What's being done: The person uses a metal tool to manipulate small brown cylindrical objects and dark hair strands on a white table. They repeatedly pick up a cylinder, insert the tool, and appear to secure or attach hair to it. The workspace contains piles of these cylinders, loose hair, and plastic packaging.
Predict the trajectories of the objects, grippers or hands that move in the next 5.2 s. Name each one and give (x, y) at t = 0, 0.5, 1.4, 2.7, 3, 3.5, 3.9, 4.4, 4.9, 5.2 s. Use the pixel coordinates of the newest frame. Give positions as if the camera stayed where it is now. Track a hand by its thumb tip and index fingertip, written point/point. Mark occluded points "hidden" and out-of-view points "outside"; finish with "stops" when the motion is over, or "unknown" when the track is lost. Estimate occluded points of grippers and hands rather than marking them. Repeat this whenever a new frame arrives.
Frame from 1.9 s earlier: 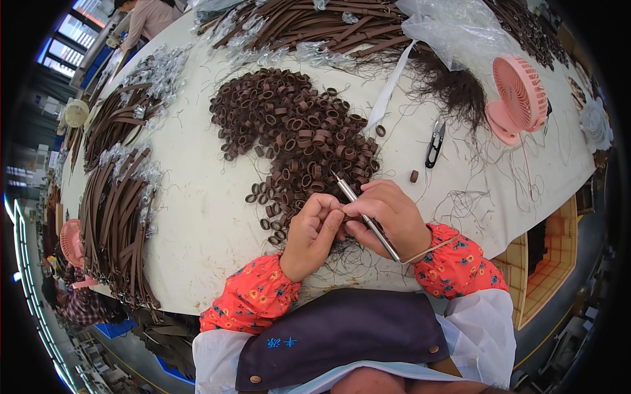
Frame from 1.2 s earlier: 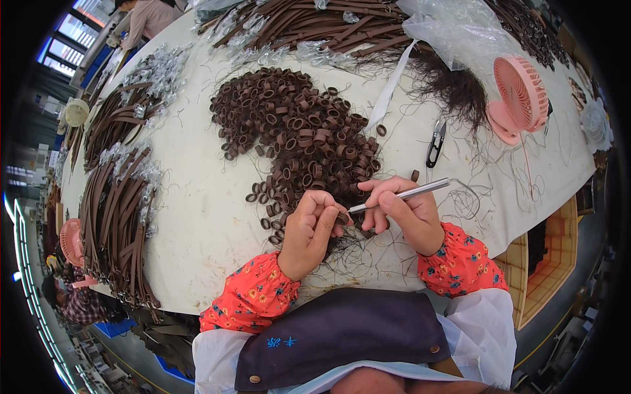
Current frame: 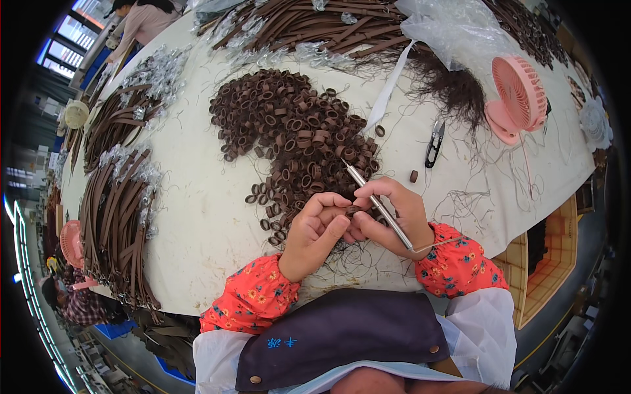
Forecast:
silver pen-shaped thread burner: (380, 206) (380, 204) (403, 202) (379, 194) (380, 199) (382, 200) (386, 196) (382, 199) (369, 220) (379, 210)
small brown leather loop: hidden hidden hidden hidden hidden hidden hidden hidden (347, 225) (359, 215)
left hand: (345, 215)/(347, 202) (346, 221)/(345, 216) (337, 211)/(338, 209) (335, 223)/(335, 212) (335, 229)/(333, 221) (338, 223)/(339, 216) (319, 207)/(320, 201) (331, 240)/(330, 227) (343, 235)/(340, 223) (333, 221)/(332, 209)
right hand: (361, 217)/(360, 194) (363, 215)/(358, 189) (391, 202)/(377, 205) (370, 195)/(366, 182) (368, 198)/(366, 187) (369, 196)/(367, 189) (373, 193)/(370, 187) (370, 195)/(367, 188) (356, 228)/(352, 216) (363, 217)/(362, 205)

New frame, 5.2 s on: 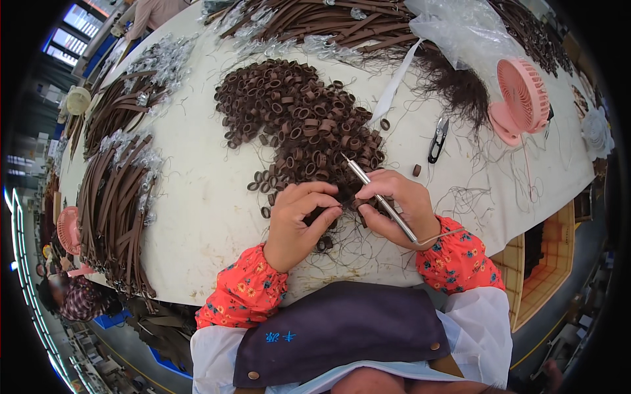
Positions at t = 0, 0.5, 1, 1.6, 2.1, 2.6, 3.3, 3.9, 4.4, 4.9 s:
silver pen-shaped thread burner: (382, 200) (375, 204) (345, 207) (358, 215) (402, 191) (395, 197) (372, 210) (374, 218) (401, 197) (396, 201)
small brown leather loop: (362, 204) (350, 207) hidden hidden (344, 215) (341, 219) (346, 214) (349, 216) (339, 215) (340, 217)
left hand: (335, 211)/(334, 198) (339, 212)/(340, 202) (308, 195)/(309, 187) (325, 207)/(325, 204) (332, 213)/(333, 209) (331, 212)/(333, 209) (334, 215)/(334, 209) (338, 215)/(343, 206) (327, 206)/(331, 205) (329, 208)/(332, 206)
right hand: (366, 207)/(365, 194) (361, 211)/(361, 200) (334, 219)/(339, 212) (345, 223)/(348, 211) (394, 191)/(375, 194) (382, 199)/(366, 207) (354, 221)/(354, 200) (359, 218)/(357, 208) (384, 201)/(369, 204) unknown

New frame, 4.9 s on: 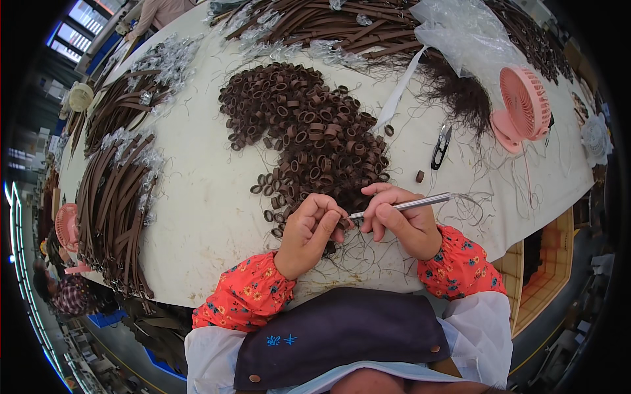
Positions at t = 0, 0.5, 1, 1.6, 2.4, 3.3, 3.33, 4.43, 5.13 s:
silver pen-shaped thread burner: (401, 207) (396, 210) (387, 206) (408, 193) (406, 204) (410, 204) (410, 203) stops
small brown leather loop: (344, 223) (344, 221) (354, 207) (340, 209) (337, 205) (339, 209) stops
left hand: (334, 213)/(337, 211) (334, 212)/(335, 210) (344, 218)/(347, 200) (335, 213)/(333, 208) (329, 206)/(329, 202) (333, 211)/(334, 209) stops

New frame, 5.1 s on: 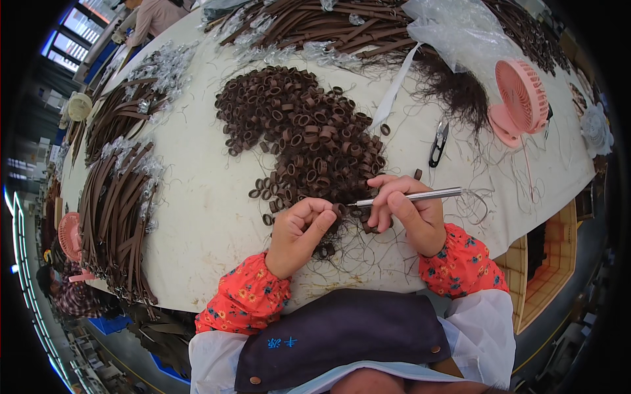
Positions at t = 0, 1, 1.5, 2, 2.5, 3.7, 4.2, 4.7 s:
silver pen-shaped thread burner: (407, 198) (406, 195) (373, 218) (386, 212) (373, 227) (400, 200) (397, 201) (373, 224)
small brown leather loop: hidden hidden (350, 221) (363, 210) (350, 218) (343, 223) stops
left hand: (329, 214)/(334, 210) (325, 229)/(328, 220) (337, 224)/(341, 218) (320, 208)/(320, 196) (342, 226)/(341, 212) (331, 216)/(332, 214) stops
right hand: (395, 198)/(378, 202) (394, 193)/(377, 197) (356, 229)/(353, 211) (366, 212)/(366, 201) (358, 221)/(356, 216) (386, 204)/(368, 210) (382, 203)/(366, 212) (355, 230)/(352, 208)

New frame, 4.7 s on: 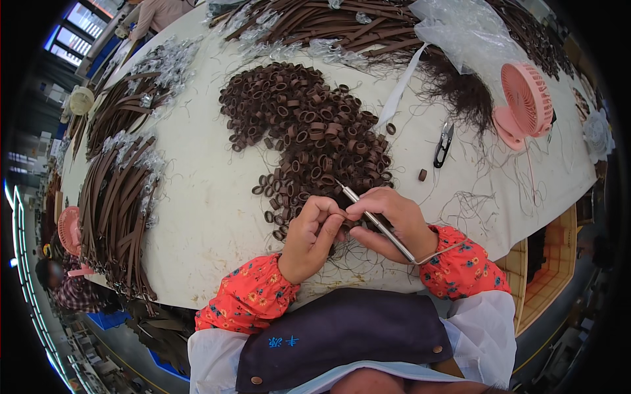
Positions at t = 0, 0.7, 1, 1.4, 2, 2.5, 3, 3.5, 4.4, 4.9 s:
silver pen-shaped thread burner: (378, 223) (401, 201) (402, 200) (381, 218) (397, 200) (409, 205) (405, 206) (411, 205) (397, 219) (381, 223)
small brown leather loop: (348, 222) (345, 224) (345, 224) (350, 221) (344, 210) (343, 210) (346, 212) (348, 208) hidden hidden
left hand: (337, 216)/(337, 211) (335, 216)/(335, 212) (335, 216)/(335, 211) (341, 217)/(341, 205) (341, 217)/(339, 212) (339, 215)/(336, 213) (340, 217)/(337, 216) (338, 215)/(339, 205) (346, 237)/(341, 227) (347, 228)/(352, 217)
right hand: (360, 228)/(358, 206) (387, 202)/(369, 211) (385, 205)/(371, 209) (360, 225)/(359, 206) (379, 204)/(370, 186) (392, 206)/(377, 212) (388, 210)/(373, 212) (391, 206)/(379, 210) (372, 222)/(368, 212) (362, 228)/(359, 212)

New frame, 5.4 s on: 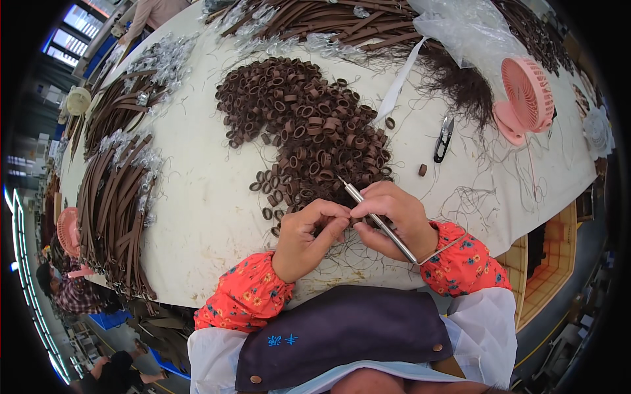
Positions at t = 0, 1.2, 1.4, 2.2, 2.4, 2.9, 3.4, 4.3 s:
silver pen-shaped thread burner: (381, 223) (402, 196) (402, 196) (379, 219) (375, 223) (405, 198) (401, 201) (385, 208)
left hand: (342, 222)/(343, 216) (336, 217)/(338, 215) (336, 217)/(337, 214) (341, 219)/(344, 211) (339, 216)/(342, 210) (333, 212)/(334, 210) (334, 213)/(335, 211) (346, 222)/(346, 207)
right hand: (363, 223)/(359, 210) (387, 197)/(375, 211) (388, 197)/(373, 208) (364, 221)/(362, 207) (360, 226)/(355, 209) (392, 202)/(374, 206) (387, 204)/(371, 212) (362, 219)/(361, 193)

